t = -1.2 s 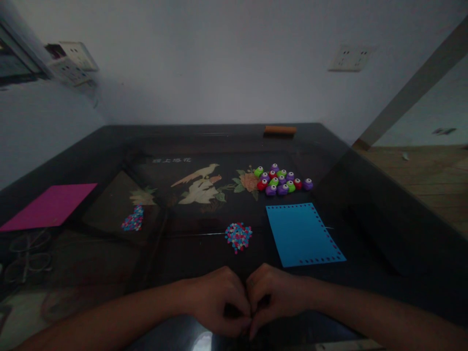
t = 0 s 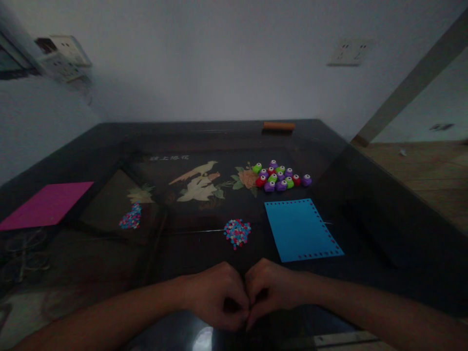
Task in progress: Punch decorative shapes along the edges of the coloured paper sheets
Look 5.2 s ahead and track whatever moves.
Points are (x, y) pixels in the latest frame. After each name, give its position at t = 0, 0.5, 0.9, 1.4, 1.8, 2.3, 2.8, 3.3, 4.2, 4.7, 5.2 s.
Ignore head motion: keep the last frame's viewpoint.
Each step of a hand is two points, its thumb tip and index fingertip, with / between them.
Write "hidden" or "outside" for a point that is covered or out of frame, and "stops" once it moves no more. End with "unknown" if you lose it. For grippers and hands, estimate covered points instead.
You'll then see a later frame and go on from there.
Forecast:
left hand: (243, 317)/(233, 327) (243, 316)/(234, 329) (242, 318)/(233, 327) (240, 318)/(232, 328) (242, 318)/(232, 327) (241, 315)/(233, 326) (243, 315)/(233, 326) (243, 315)/(231, 326) (242, 315)/(235, 328) (242, 314)/(236, 327) (247, 316)/(242, 331)

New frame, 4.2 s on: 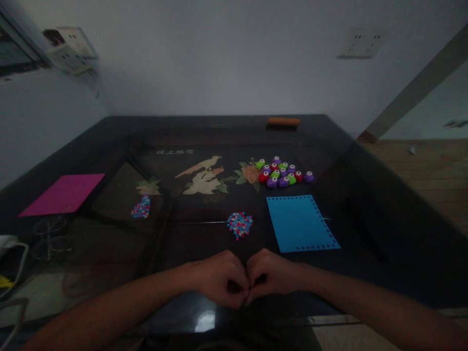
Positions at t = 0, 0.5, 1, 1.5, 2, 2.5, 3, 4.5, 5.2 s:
blue paper sheet with punched edges: (301, 222) (301, 222) (301, 222) (301, 222) (300, 221) (300, 221) (300, 219) (245, 178) (243, 184)
left hand: (243, 296)/(236, 306) (242, 295)/(237, 305) (247, 296)/(243, 308) (292, 266)/(303, 261) (303, 277)/(309, 250) (301, 273)/(309, 250) (301, 273)/(309, 250) (230, 173)/(227, 166) (231, 180)/(225, 171)
right hand: (248, 311)/(252, 298) (248, 310)/(251, 297) (254, 313)/(254, 300) (302, 215)/(299, 213) (300, 206)/(302, 192) (295, 203)/(301, 196) (303, 202)/(307, 195) (258, 174)/(258, 167) (255, 180)/(256, 172)

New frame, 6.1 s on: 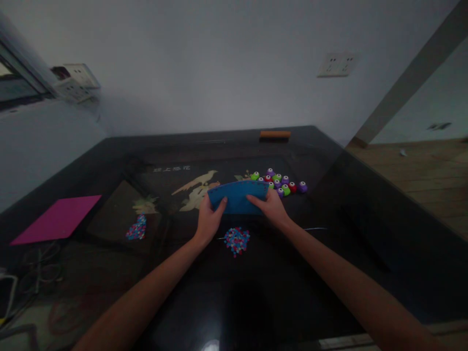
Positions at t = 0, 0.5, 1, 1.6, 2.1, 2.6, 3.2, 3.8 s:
blue paper sheet with punched edges: (238, 198) (237, 197) (236, 207) (225, 229) (201, 241) (186, 251) stops
left hand: (226, 197)/(223, 191) (224, 192)/(220, 186) (218, 187)/(215, 178) (226, 197)/(234, 188) (204, 205)/(211, 200) (199, 221)/(207, 216) (198, 222)/(203, 219) (197, 221)/(200, 219)
right hand: (246, 196)/(246, 191) (246, 192)/(247, 192) (245, 198)/(246, 199) (233, 215)/(237, 216) (226, 220)/(226, 223) (207, 285)/(205, 271) (204, 276)/(205, 277) (205, 276)/(205, 276)

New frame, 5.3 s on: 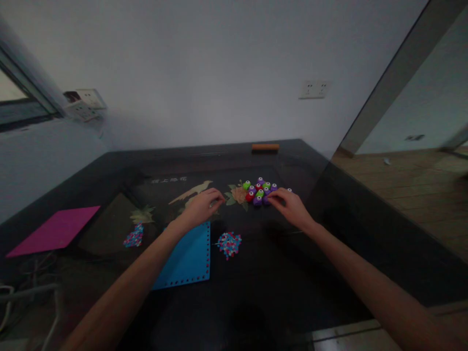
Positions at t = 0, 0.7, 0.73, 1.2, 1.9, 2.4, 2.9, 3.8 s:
bunch of colourful craft punches: (262, 192) (266, 193) (266, 193) (260, 194) (215, 198) (190, 205) (198, 201) (192, 202)
left hand: (221, 201)/(223, 204) (266, 186)/(266, 179) (266, 187)/(266, 180) (262, 190)/(262, 183) (217, 191)/(217, 184) (192, 196)/(191, 189) (193, 193)/(199, 186) (191, 192)/(191, 186)
right hand: (270, 198)/(267, 199) (268, 189)/(267, 183) (269, 189)/(267, 183) (265, 190)/(265, 182) (216, 191)/(218, 182) (190, 197)/(192, 187) (215, 189)/(210, 185) (194, 211)/(194, 190)

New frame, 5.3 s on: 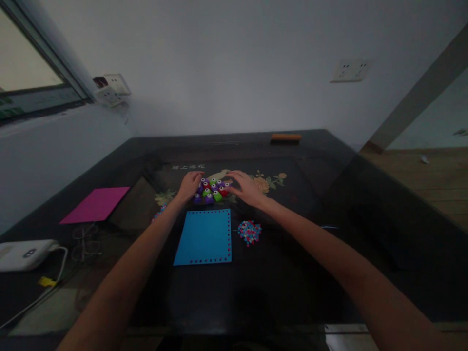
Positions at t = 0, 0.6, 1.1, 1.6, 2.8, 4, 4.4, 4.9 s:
left hand: (200, 174)/(206, 174) (261, 309)/(248, 311) (258, 312)/(244, 311) (256, 312)/(244, 307) (257, 311)/(245, 309) (259, 314)/(247, 313) stops
right hand: (225, 189)/(224, 178) (263, 290)/(279, 291) (263, 294)/(278, 294) (262, 290)/(277, 291) stops

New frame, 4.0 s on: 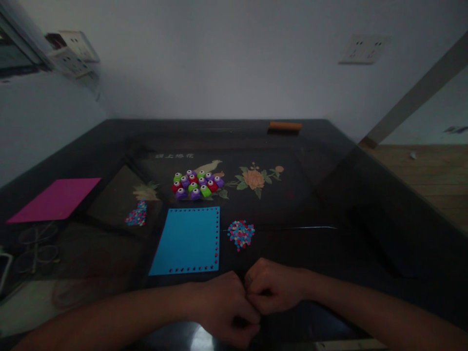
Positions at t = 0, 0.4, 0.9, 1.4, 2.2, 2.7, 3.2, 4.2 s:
left hand: (247, 330)/(234, 331) (247, 328)/(235, 331) (248, 327)/(236, 328) (248, 326)/(236, 328) (197, 227)/(202, 229) (178, 216)/(181, 205) (180, 228)/(185, 206) (180, 227)/(181, 210)
right hand: (250, 304)/(268, 304) (250, 305)/(267, 306) (250, 305)/(268, 304) (250, 305)/(267, 304) (240, 266)/(252, 279) (216, 213)/(215, 200) (207, 228)/(209, 206) (208, 229)/(208, 208)

